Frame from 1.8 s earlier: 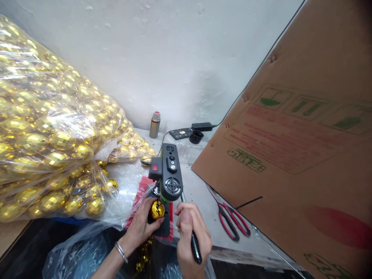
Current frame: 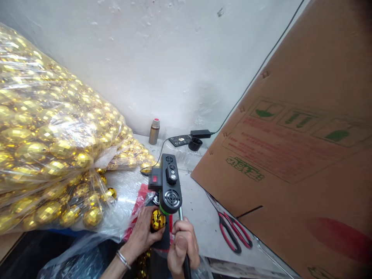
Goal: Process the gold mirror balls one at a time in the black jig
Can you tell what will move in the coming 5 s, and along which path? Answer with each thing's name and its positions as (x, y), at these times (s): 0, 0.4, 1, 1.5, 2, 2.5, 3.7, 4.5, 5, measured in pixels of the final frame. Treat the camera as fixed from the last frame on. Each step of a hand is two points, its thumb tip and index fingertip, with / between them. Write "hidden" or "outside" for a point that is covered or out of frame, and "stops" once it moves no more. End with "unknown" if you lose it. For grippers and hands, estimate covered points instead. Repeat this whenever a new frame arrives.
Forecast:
gold mirror ball: (158, 220) (158, 221) (154, 239) hidden hidden hidden hidden hidden hidden
gold mirror ball: (109, 195) (109, 195) (109, 195) (109, 200) (140, 211) (152, 218) (158, 219) stops
black-handled jig lever: (186, 263) (179, 262) (198, 256) (188, 260) (200, 250) (197, 256) (187, 265) stops
left hand: (160, 228)/(159, 212) (161, 226)/(159, 212) (157, 253)/(154, 223) (107, 202)/(116, 193) (145, 211)/(143, 199) (158, 221)/(153, 206) (159, 227)/(159, 212) stops
right hand: (182, 235)/(171, 243) (179, 237)/(168, 243) (185, 221)/(175, 233) (182, 228)/(173, 242) (188, 217)/(178, 232) (185, 221)/(176, 232) (181, 233)/(170, 241) stops

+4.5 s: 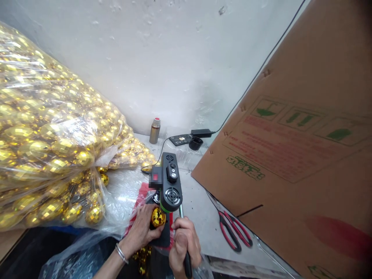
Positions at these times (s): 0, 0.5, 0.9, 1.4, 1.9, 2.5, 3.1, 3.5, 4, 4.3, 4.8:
gold mirror ball: (158, 218) (158, 218) (159, 218) (154, 236) hidden hidden hidden hidden hidden hidden hidden
gold mirror ball: (103, 179) (103, 179) (103, 179) (103, 179) (100, 175) (135, 203) (135, 202) (146, 215) (154, 220) (157, 218) (158, 218)
black-handled jig lever: (187, 261) (186, 260) (181, 257) (197, 250) (187, 256) (189, 257) (195, 250) (198, 247) (197, 252) (197, 253) (187, 260)
left hand: (159, 225)/(160, 209) (160, 225)/(160, 210) (159, 224)/(159, 211) (156, 244)/(156, 219) (106, 183)/(111, 177) (139, 205)/(142, 193) (140, 196)/(137, 192) (150, 213)/(149, 201) (155, 224)/(159, 206) (159, 222)/(160, 208) (161, 226)/(160, 213)
right hand: (182, 233)/(170, 238) (181, 232)/(171, 239) (177, 234)/(167, 238) (185, 219)/(175, 224) (179, 225)/(171, 234) (182, 226)/(172, 235) (186, 218)/(175, 228) (187, 215)/(175, 224) (185, 219)/(174, 226) (184, 221)/(174, 227) (181, 231)/(171, 237)

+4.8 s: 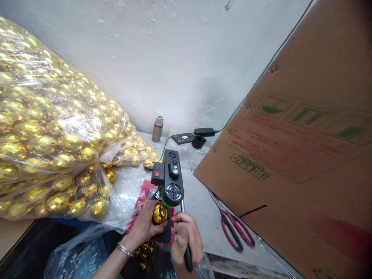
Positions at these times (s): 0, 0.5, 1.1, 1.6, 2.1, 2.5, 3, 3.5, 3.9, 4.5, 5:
gold mirror ball: (160, 214) (160, 214) (160, 214) (159, 215) (159, 216) (150, 247) hidden hidden hidden hidden hidden
gold mirror ball: (110, 176) (110, 176) (110, 176) (110, 176) (110, 176) (110, 176) (113, 174) (146, 201) (155, 212) (160, 213) (161, 213)
black-handled jig lever: (188, 255) (188, 255) (187, 252) (187, 251) (180, 247) (191, 248) (189, 246) (197, 240) (196, 245) (194, 253) (189, 257)
left hand: (162, 222)/(161, 209) (162, 221)/(161, 209) (163, 220)/(162, 208) (163, 220)/(162, 207) (162, 219)/(162, 206) (150, 231)/(148, 206) (118, 175)/(114, 170) (150, 198)/(147, 192) (157, 218)/(155, 202) (163, 221)/(162, 205) (162, 222)/(162, 206)
right hand: (183, 227)/(172, 232) (182, 227)/(172, 233) (182, 226)/(172, 234) (182, 226)/(172, 235) (178, 228)/(169, 234) (183, 218)/(173, 227) (182, 220)/(173, 231) (188, 210)/(177, 222) (187, 215)/(177, 224) (184, 220)/(176, 227) (182, 228)/(172, 231)

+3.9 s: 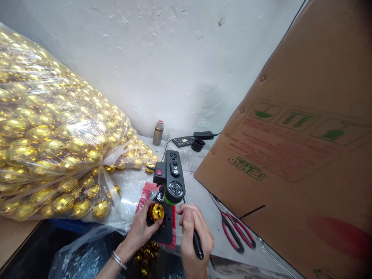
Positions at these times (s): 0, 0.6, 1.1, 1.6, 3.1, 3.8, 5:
gold mirror ball: (156, 212) (161, 214) (162, 214) (162, 214) (147, 231) (144, 254) (153, 261)
black-handled jig lever: (197, 243) (195, 251) (190, 256) (190, 256) (197, 247) (196, 243) (197, 226)
left hand: (159, 220)/(156, 204) (165, 223)/(164, 207) (163, 224)/(164, 208) (163, 224)/(164, 208) (155, 239)/(148, 219) (151, 260)/(149, 235) (149, 275)/(156, 241)
right hand: (187, 213)/(178, 222) (185, 218)/(177, 225) (183, 226)/(173, 230) (181, 227)/(174, 233) (187, 216)/(178, 229) (185, 216)/(176, 225) (156, 261)/(156, 242)

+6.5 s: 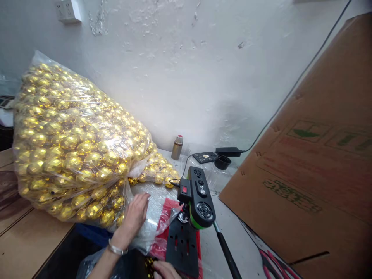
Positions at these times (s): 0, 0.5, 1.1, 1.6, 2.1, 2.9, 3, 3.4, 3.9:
gold mirror ball: hidden (146, 204) (169, 227) (174, 233) (179, 237) (182, 241) stops
black-handled jig lever: (229, 258) (229, 258) (227, 272) (229, 269) (235, 273) outside outside stops
left hand: (145, 203)/(151, 199) (153, 204)/(147, 194) (168, 220)/(166, 215) (178, 239)/(173, 218) (180, 245)/(178, 224) (186, 247)/(183, 231) stops

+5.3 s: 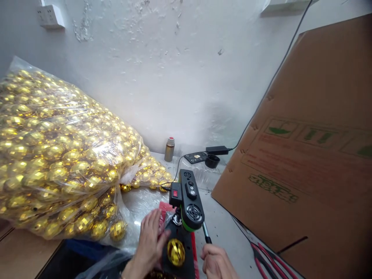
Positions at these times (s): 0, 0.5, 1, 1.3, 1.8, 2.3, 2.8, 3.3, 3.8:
gold mirror ball: (176, 252) (172, 237) (172, 237) (172, 237) hidden hidden hidden hidden hidden
gold mirror ball: hidden (154, 185) (157, 191) (150, 196) (168, 230) (175, 238) (178, 244) stops
left hand: (163, 230)/(160, 211) (148, 186)/(150, 183) (158, 195)/(158, 186) (156, 199)/(153, 193) (174, 227)/(169, 224) (182, 246)/(174, 227) (182, 253)/(180, 234) stops

